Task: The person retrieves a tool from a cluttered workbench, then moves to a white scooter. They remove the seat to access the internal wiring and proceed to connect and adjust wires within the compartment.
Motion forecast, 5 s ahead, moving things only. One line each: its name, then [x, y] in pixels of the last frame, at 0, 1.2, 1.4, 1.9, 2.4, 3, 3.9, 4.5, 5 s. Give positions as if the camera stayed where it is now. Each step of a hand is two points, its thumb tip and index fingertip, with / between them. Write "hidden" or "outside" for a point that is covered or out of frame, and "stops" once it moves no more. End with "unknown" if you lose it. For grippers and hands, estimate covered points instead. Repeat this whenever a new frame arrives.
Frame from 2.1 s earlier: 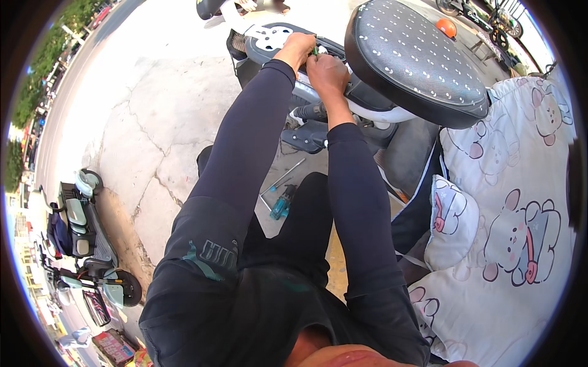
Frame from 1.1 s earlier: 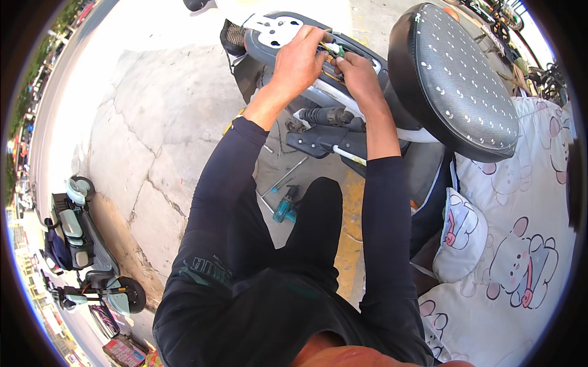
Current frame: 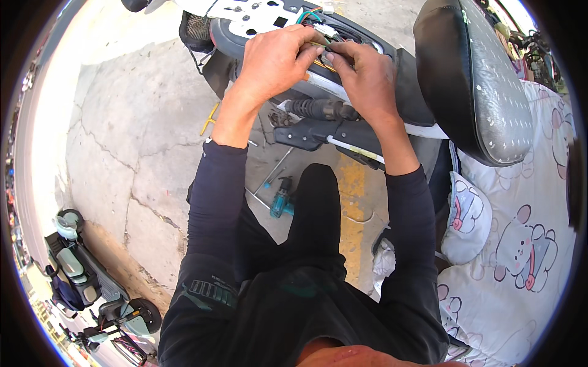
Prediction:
left hand: [321, 49]/[320, 43] [318, 56]/[316, 51] [319, 54]/[317, 49] [319, 52]/[319, 47] [317, 55]/[316, 48] [315, 51]/[315, 45] [311, 58]/[311, 51] [309, 62]/[314, 54] [316, 54]/[313, 50]
right hand: [331, 55]/[334, 50] [336, 54]/[335, 62] [336, 55]/[335, 56] [331, 43]/[338, 44] [337, 57]/[336, 50] [321, 49]/[336, 47] [322, 56]/[331, 53] [327, 60]/[338, 63] [336, 60]/[340, 63]

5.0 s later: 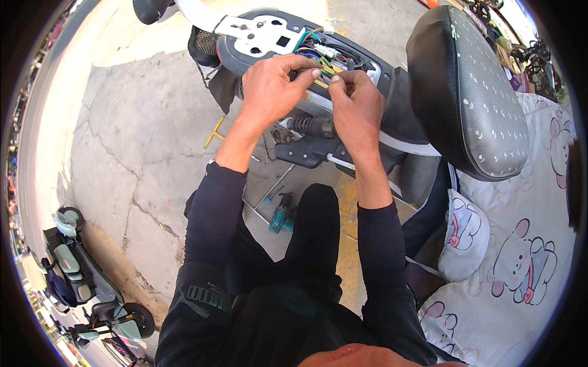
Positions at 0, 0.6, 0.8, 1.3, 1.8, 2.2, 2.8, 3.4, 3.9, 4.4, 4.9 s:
bundle of colored wires with connectors: [326, 72] [330, 73] [313, 63] [320, 58] [303, 45] [318, 43] [327, 57] [321, 51] [323, 59] [333, 60] [320, 59]
left hand: [316, 73]/[313, 68] [319, 82]/[323, 75] [306, 76]/[311, 70] [321, 59]/[303, 72] [310, 51]/[304, 59] [312, 54]/[316, 56] [323, 42]/[318, 53] [320, 53]/[318, 54] [320, 48]/[314, 54] stops
right hand: [335, 78]/[339, 81] [334, 95]/[340, 91] [324, 89]/[328, 89] [322, 64]/[328, 84] [317, 69]/[320, 70] [318, 68]/[330, 66] [339, 64]/[342, 61] [324, 64]/[334, 62] [328, 75]/[335, 71] [359, 60]/[362, 56] [323, 62]/[325, 59]

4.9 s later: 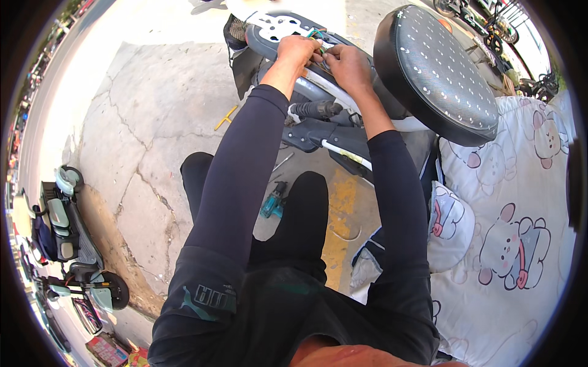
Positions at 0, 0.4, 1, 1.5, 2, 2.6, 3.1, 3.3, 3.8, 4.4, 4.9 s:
left hand: [325, 41]/[320, 49] [323, 42]/[319, 48] [317, 40]/[318, 46] [319, 38]/[317, 45] [313, 33]/[318, 39] [320, 37]/[324, 43] [313, 39]/[313, 40] stops
right hand: [324, 55]/[327, 54] [321, 55]/[325, 62] [329, 55]/[327, 57] [319, 52]/[327, 57] [313, 52]/[322, 57] [321, 46]/[322, 57] [313, 48]/[316, 57] [312, 51]/[318, 59] [315, 56]/[319, 65] [318, 53]/[317, 60] [316, 57]/[316, 67]

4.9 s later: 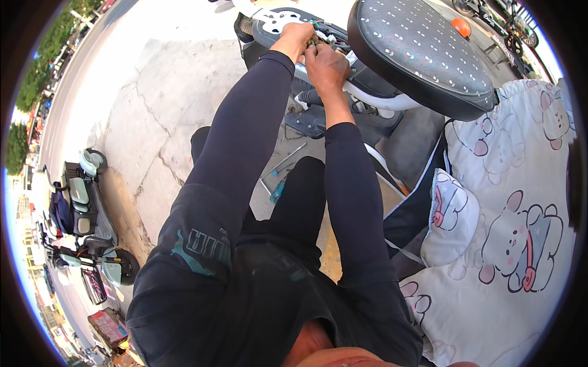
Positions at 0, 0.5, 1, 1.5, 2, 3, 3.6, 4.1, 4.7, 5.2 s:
left hand: [317, 31]/[314, 34] [311, 33]/[318, 33] [312, 42]/[314, 36] [310, 48]/[314, 42] [311, 48]/[316, 41] [316, 42]/[318, 40] [318, 34]/[315, 38] [317, 40]/[320, 40] [314, 39]/[315, 40] [317, 30]/[321, 31]
right hand: [312, 45]/[314, 55] [331, 38]/[334, 39] [332, 47]/[331, 44] [317, 56]/[321, 50] [320, 48]/[326, 49] [326, 48]/[328, 35] [321, 41]/[325, 40] [332, 38]/[338, 40] [337, 46]/[336, 42] [332, 38]/[331, 30]

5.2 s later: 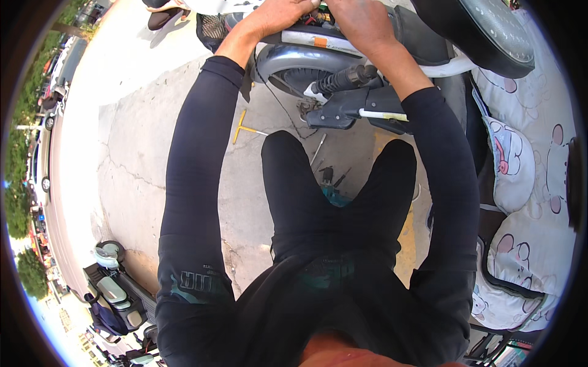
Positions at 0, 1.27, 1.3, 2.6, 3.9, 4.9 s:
bundle of colored wires with connectors: [322, 7] [336, 16] [337, 15] [330, 24] [344, 21] [335, 5]
left hand: [319, 4]/[318, 6] [320, 15]/[322, 10] [320, 16]/[322, 10] [310, 16]/[310, 2] [324, 29]/[318, 19] [323, 14]/[316, 10]
right hand: [342, 9]/[336, 0] [378, 56]/[368, 47] [376, 56]/[369, 47] [350, 30]/[351, 22] [368, 3]/outside [364, 11]/[364, 3]

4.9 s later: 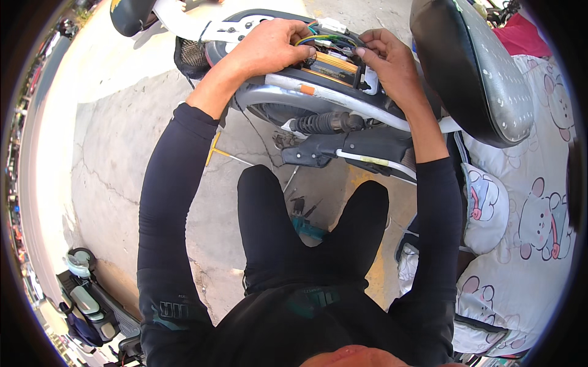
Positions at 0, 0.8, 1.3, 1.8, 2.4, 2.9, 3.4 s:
bundle of colored wires with connectors: [329, 39] [349, 41] [347, 52] [336, 49] [336, 55] [330, 66] [325, 77]
left hand: [315, 49]/[307, 41] [314, 39]/[314, 43] [321, 45]/[320, 42] [317, 54]/[312, 52] [320, 46]/[316, 41] [307, 42]/[306, 43] [304, 74]/[291, 71]
right hand: [360, 50]/[362, 40] [383, 62]/[381, 50] [367, 73]/[368, 64] [360, 52]/[357, 53] [348, 74]/[355, 69] [349, 67]/[349, 65] [350, 83]/[357, 79]

